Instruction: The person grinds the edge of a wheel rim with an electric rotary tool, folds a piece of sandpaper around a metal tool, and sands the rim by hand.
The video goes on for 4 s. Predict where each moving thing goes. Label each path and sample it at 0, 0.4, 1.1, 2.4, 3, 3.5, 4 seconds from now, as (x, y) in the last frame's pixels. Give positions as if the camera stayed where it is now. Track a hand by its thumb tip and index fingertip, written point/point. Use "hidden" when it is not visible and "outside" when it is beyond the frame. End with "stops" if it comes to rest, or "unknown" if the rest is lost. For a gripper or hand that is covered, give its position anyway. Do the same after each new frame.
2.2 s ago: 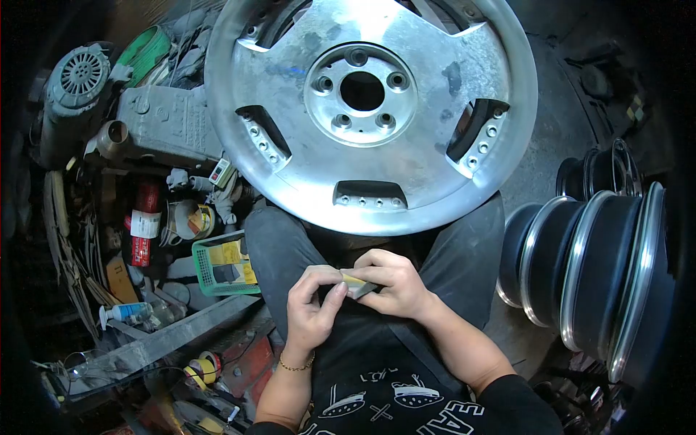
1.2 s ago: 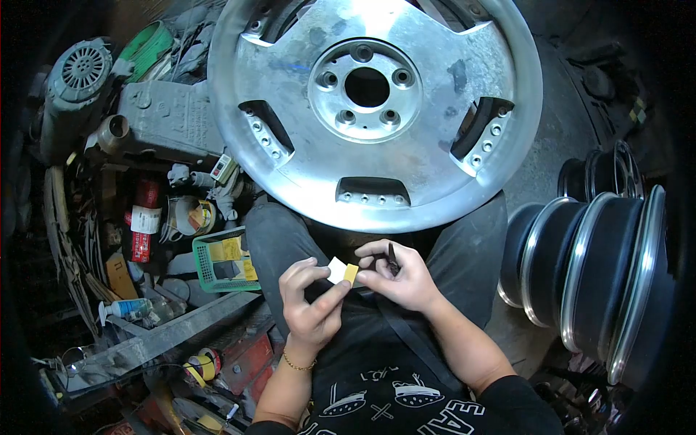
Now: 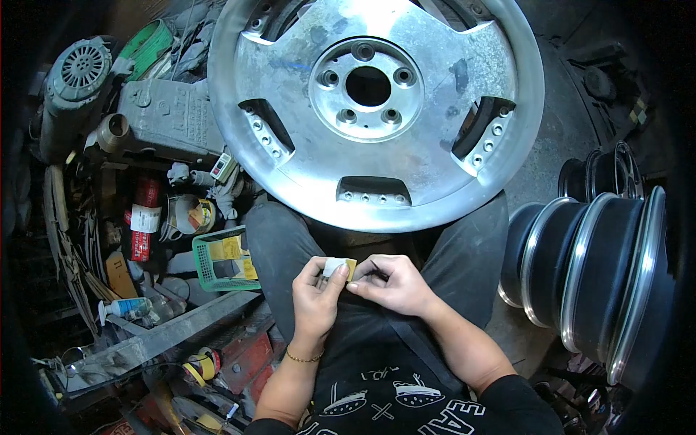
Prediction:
small yellow and white sandpaper piece: (340, 269) (340, 270) (344, 291) (332, 256) (346, 249) stops
thin flat metal tool: (376, 271) (378, 270) (374, 275) (348, 274) (359, 266) (364, 274) (363, 275)
left hand: (345, 267)/(345, 265) (347, 267)/(346, 268) (347, 272)/(344, 276) (327, 248)/(322, 251) (339, 254)/(336, 253) (344, 254)/(342, 252) (345, 254)/(342, 252)
right hand: (352, 287)/(354, 280) (355, 283)/(360, 284) (350, 288)/(353, 286) (355, 275)/(351, 241) (361, 265)/(358, 230) (359, 263)/(356, 226) (359, 263)/(351, 230)

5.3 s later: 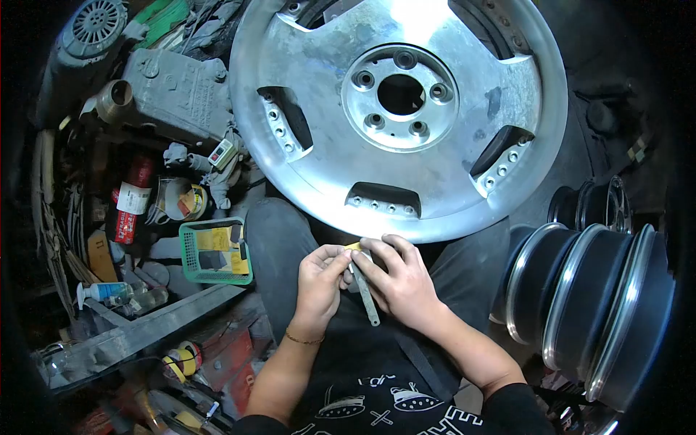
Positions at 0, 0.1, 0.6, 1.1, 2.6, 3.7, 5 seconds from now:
small yellow and white sandpaper piece: (353, 248) (356, 247) (356, 225) (346, 207) (344, 208) (350, 208) (355, 210)
thin flat metal tool: (364, 290) (368, 288) (371, 253) (354, 225) (347, 232) (355, 233) (359, 233)
left hand: (346, 250)/(347, 252) (352, 249)/(353, 250) (351, 242)/(358, 227) (363, 241)/(353, 222) (349, 226)/(344, 209) (357, 227)/(353, 210) (362, 231)/(357, 214)
right hand: (370, 278)/(359, 251) (371, 274)/(362, 247) (369, 239)/(359, 214) (360, 224)/(352, 200) (359, 228)/(351, 201) (365, 228)/(357, 203) (372, 228)/(362, 206)

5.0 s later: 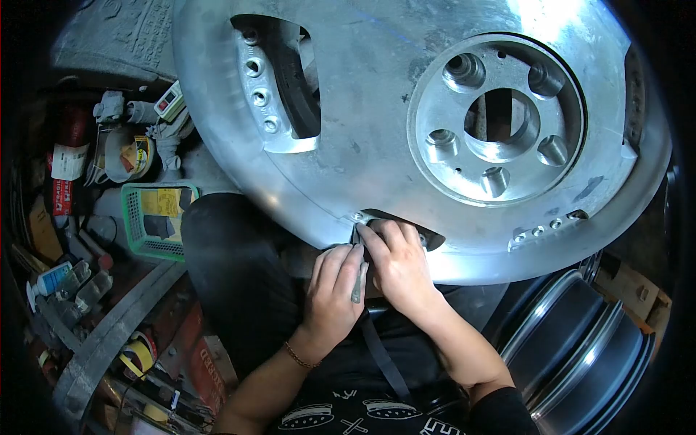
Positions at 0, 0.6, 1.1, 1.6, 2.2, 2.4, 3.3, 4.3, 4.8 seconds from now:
small yellow and white sandpaper piece: (356, 234) (362, 239) (365, 242) (350, 230) (360, 234) (351, 230) (365, 239) (375, 239) (377, 239)
thin flat metal tool: (358, 269) (355, 270) (356, 268) (351, 267) (357, 268) (351, 267) (361, 271) (375, 273) (377, 273)
left hand: (362, 268)/(362, 249) (359, 275)/(360, 255) (362, 272)/(360, 250) (356, 266)/(355, 245) (361, 267)/(362, 248) (358, 266)/(358, 247) (368, 269)/(366, 251) (378, 274)/(381, 256) (380, 274)/(382, 255)
right hand: (372, 259)/(365, 227) (370, 234)/(374, 227) (376, 256)/(373, 230) (369, 254)/(358, 225) (373, 255)/(366, 226) (370, 255)/(363, 226) (378, 258)/(374, 232) (387, 260)/(382, 236) (392, 262)/(389, 236)

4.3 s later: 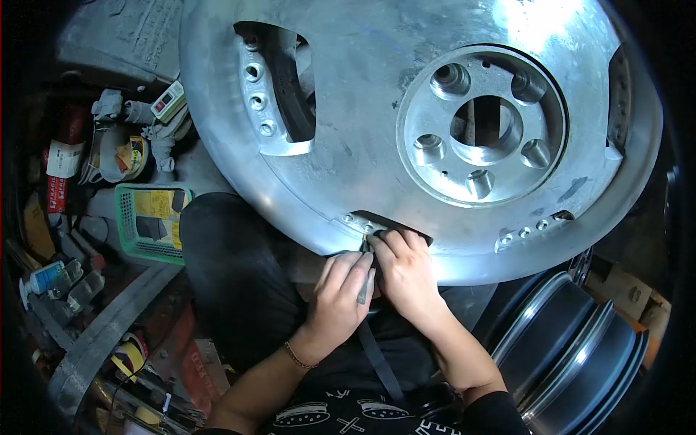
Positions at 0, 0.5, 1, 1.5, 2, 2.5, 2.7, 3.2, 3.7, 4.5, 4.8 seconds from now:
small yellow and white sandpaper piece: (365, 240) (367, 241) (368, 240) (359, 237) (354, 236) (364, 240) (365, 239) (354, 237) (353, 236) (344, 231) (340, 230)
thin flat metal tool: (365, 273) (367, 273) (367, 272) (360, 271) (355, 271) (367, 274) (363, 274) (355, 271) (354, 271) (342, 267) (338, 266)
left hand: (368, 274)/(371, 256) (370, 274)/(373, 255) (374, 275)/(371, 253) (363, 270)/(364, 251) (360, 269)/(360, 249) (371, 273)/(371, 255) (367, 274)/(367, 255) (360, 270)/(360, 251) (360, 269)/(360, 251) (349, 263)/(347, 244) (344, 260)/(344, 242)
right hand: (377, 261)/(373, 238) (382, 262)/(379, 237) (382, 264)/(379, 238) (371, 261)/(367, 234) (367, 259)/(364, 232) (377, 261)/(374, 237) (377, 263)/(374, 235) (366, 258)/(363, 234) (366, 260)/(363, 233) (357, 254)/(354, 230) (353, 252)/(350, 229)

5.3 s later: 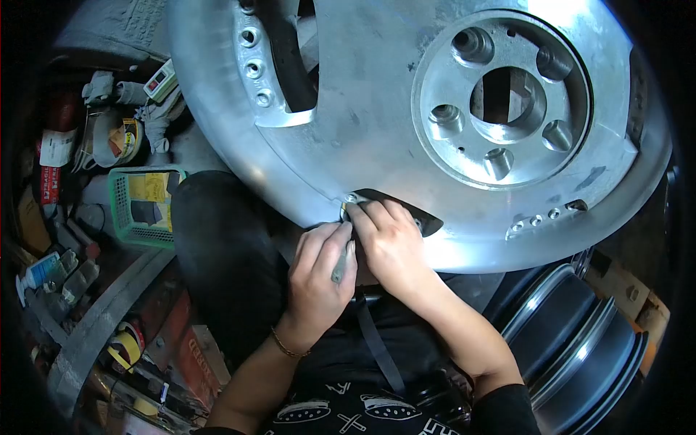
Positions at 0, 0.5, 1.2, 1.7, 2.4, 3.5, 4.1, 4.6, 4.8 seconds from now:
small yellow and white sandpaper piece: (344, 211) (348, 213) (339, 210) (340, 209) (334, 207) (345, 211) (347, 214) (345, 213) (361, 219)
thin flat metal tool: (341, 251) (342, 253) (339, 250) (339, 249) (336, 247) (347, 253) (346, 253) (345, 253) (358, 256)
left hand: (348, 246)/(348, 225) (348, 250)/(348, 230) (344, 244)/(343, 223) (343, 244)/(343, 221) (340, 238)/(339, 217) (350, 248)/(352, 225) (350, 248)/(352, 227) (351, 247)/(351, 226) (362, 252)/(364, 232)
right hand: (360, 238)/(356, 208) (366, 234)/(359, 205) (353, 234)/(348, 204) (356, 232)/(351, 203) (351, 230)/(345, 201) (361, 233)/(354, 205) (362, 237)/(358, 206) (365, 239)/(356, 208) (375, 242)/(368, 213)

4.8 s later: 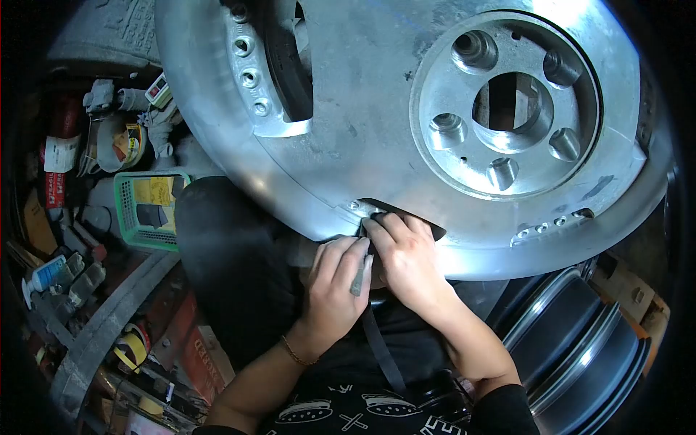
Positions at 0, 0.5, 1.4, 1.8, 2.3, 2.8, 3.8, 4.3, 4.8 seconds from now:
small yellow and white sandpaper piece: (362, 227) (372, 230) (365, 227) (357, 223) (340, 216) (343, 216) (344, 220) stops
thin flat metal tool: (359, 264) (367, 268) (363, 267) (355, 264) (341, 259) (345, 259) (335, 256) stops
left hand: (363, 261)/(365, 241) (372, 267)/(375, 248) (368, 259)/(371, 243) (361, 256)/(363, 239) (346, 250)/(348, 233) unknown
right hand: (377, 250)/(370, 220) (387, 253)/(383, 225) (378, 253)/(373, 223) (372, 247)/(366, 222) (361, 245)/(352, 215) (362, 245)/(353, 212) (351, 214)/(362, 210) stops

